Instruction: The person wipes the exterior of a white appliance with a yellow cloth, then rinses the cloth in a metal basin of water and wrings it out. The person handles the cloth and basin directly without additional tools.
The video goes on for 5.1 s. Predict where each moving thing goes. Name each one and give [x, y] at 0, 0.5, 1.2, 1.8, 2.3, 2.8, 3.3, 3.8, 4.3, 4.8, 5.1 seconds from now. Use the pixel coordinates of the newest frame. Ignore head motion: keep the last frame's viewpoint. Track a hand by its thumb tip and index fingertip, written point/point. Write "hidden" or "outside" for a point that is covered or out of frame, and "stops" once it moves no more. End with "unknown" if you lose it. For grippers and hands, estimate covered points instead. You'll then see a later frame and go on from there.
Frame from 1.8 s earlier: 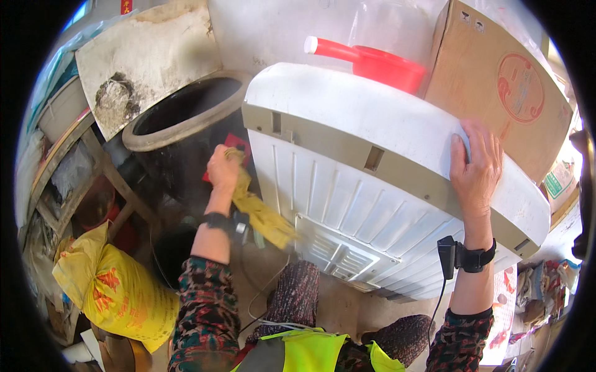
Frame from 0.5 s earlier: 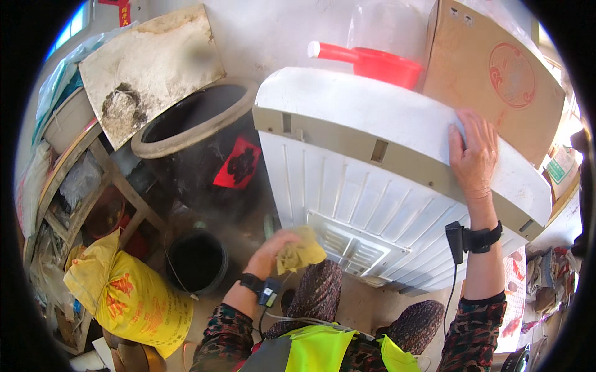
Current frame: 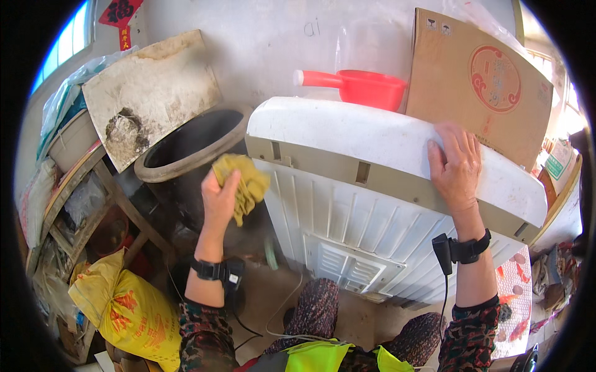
yellow cloth: [244, 184] [293, 120] [366, 112] [269, 134] [282, 222] [284, 218] [319, 226] [292, 221] [377, 247] [314, 211] [360, 221]
left hand: [236, 174]/[236, 164] [305, 118]/[291, 94] [398, 133]/[390, 116] [260, 107]/[259, 111] [258, 204]/[262, 202] [282, 209]/[271, 205] [333, 223]/[315, 219] [303, 217]/[287, 213] [393, 257]/[383, 241] [330, 210]/[306, 201] [369, 235]/[369, 220]
right hand: [435, 144]/[439, 128] [437, 147]/[441, 128] [442, 143]/[442, 127] [445, 140]/[442, 123] [443, 135]/[441, 121] [443, 133]/[441, 121] [445, 132]/[444, 117] [448, 134]/[447, 119] [453, 116]/[450, 112] [443, 136]/[442, 127] [442, 138]/[441, 128]

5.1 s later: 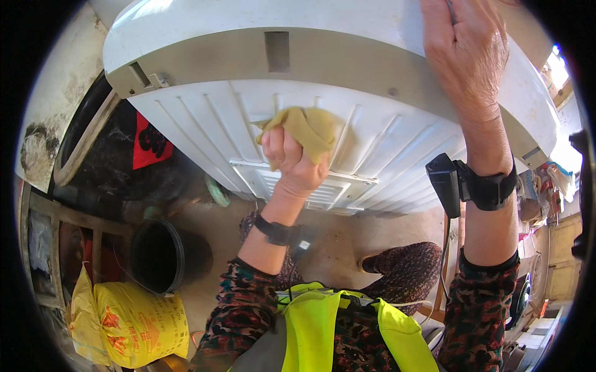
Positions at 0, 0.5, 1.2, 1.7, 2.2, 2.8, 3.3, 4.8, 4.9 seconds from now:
yellow cloth: [303, 132] [229, 130] [210, 96] [169, 113] [247, 170] [221, 150] [151, 115] [293, 181] [286, 161]
left hand: [320, 150]/[315, 130] [251, 132]/[237, 117] [226, 109]/[215, 97] [192, 115]/[181, 106] [245, 173]/[246, 162] [221, 149]/[209, 141] [169, 122]/[155, 116] [291, 174]/[292, 164] [288, 155]/[287, 147]
right hand: outside outside outside outside outside outside outside [484, 54]/[469, 28] [491, 145]/[466, 134]

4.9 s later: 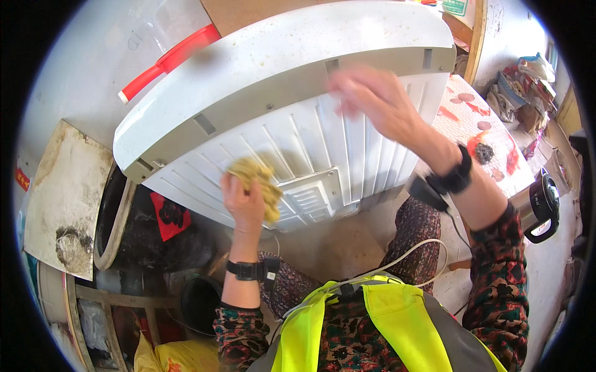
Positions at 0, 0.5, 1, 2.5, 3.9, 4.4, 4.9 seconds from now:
yellow cloth: [256, 184] [309, 188] [318, 161] [352, 187] [364, 145] [383, 124] [400, 85]
left hand: [256, 180]/[252, 175] [307, 186]/[309, 177] [319, 165]/[317, 165] [352, 196]/[355, 190] [147, 46]/[157, 18] [173, 15]/[175, 4] [178, 20]/[178, 10]
right hand: [345, 89]/[334, 95] [428, 175]/[420, 179] [443, 187]/[437, 186] [406, 201]/[410, 186] [371, 153]/[359, 142] [380, 137]/[377, 123] [389, 110]/[392, 89]

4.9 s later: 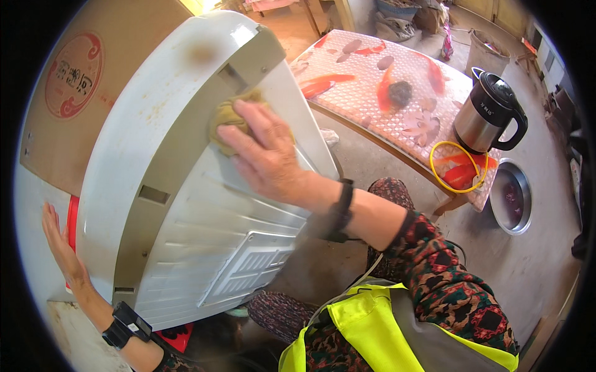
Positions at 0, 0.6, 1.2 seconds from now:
yellow cloth: [240, 121] [252, 108] [279, 74]
right hand: [249, 154]/[231, 137] [264, 144]/[258, 116] [282, 107]/[295, 76]

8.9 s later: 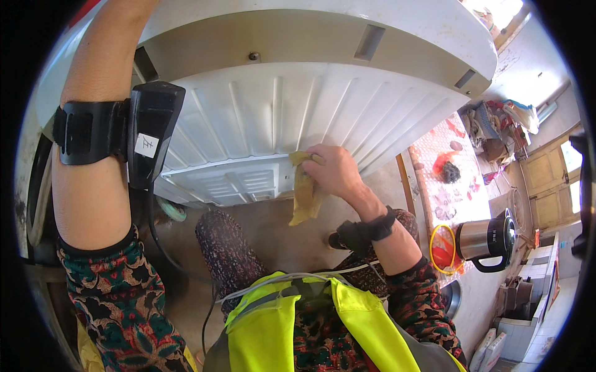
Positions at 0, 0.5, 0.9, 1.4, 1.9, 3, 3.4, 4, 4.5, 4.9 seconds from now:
yellow cloth: [304, 186] [304, 189] [296, 180] [313, 197] [250, 200] [175, 188] [179, 188] [198, 186] [215, 183] [227, 180]
right hand: [307, 164]/[309, 150] [305, 169]/[306, 160] [300, 169]/[302, 156] [318, 187]/[319, 176] [263, 229]/[255, 187] outside outside outside outside outside

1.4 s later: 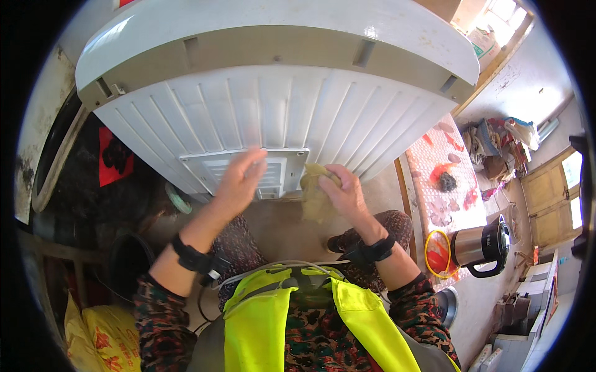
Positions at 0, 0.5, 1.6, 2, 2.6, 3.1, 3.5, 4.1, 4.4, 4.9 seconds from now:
yellow cloth: [316, 189] [259, 186] [190, 172] [194, 172] [211, 172] [227, 171] [239, 168] [281, 169] [290, 169] [283, 165]
left hand: [263, 164]/[265, 153] [259, 182]/[261, 171] [187, 164]/[187, 160] [187, 164]/[188, 163] [206, 160]/[207, 159] [221, 160]/[222, 157] [237, 157]/[237, 153] [274, 161]/[273, 156] [284, 160]/[284, 155] [282, 160]/[282, 154]
right hand: [320, 180]/[322, 171] [268, 213]/[265, 175] [347, 17]/outside [343, 15]/outside [340, 13]/outside [333, 12]/outside [334, 10]/outside [326, 9]/outside [320, 15]/outside [320, 12]/outside

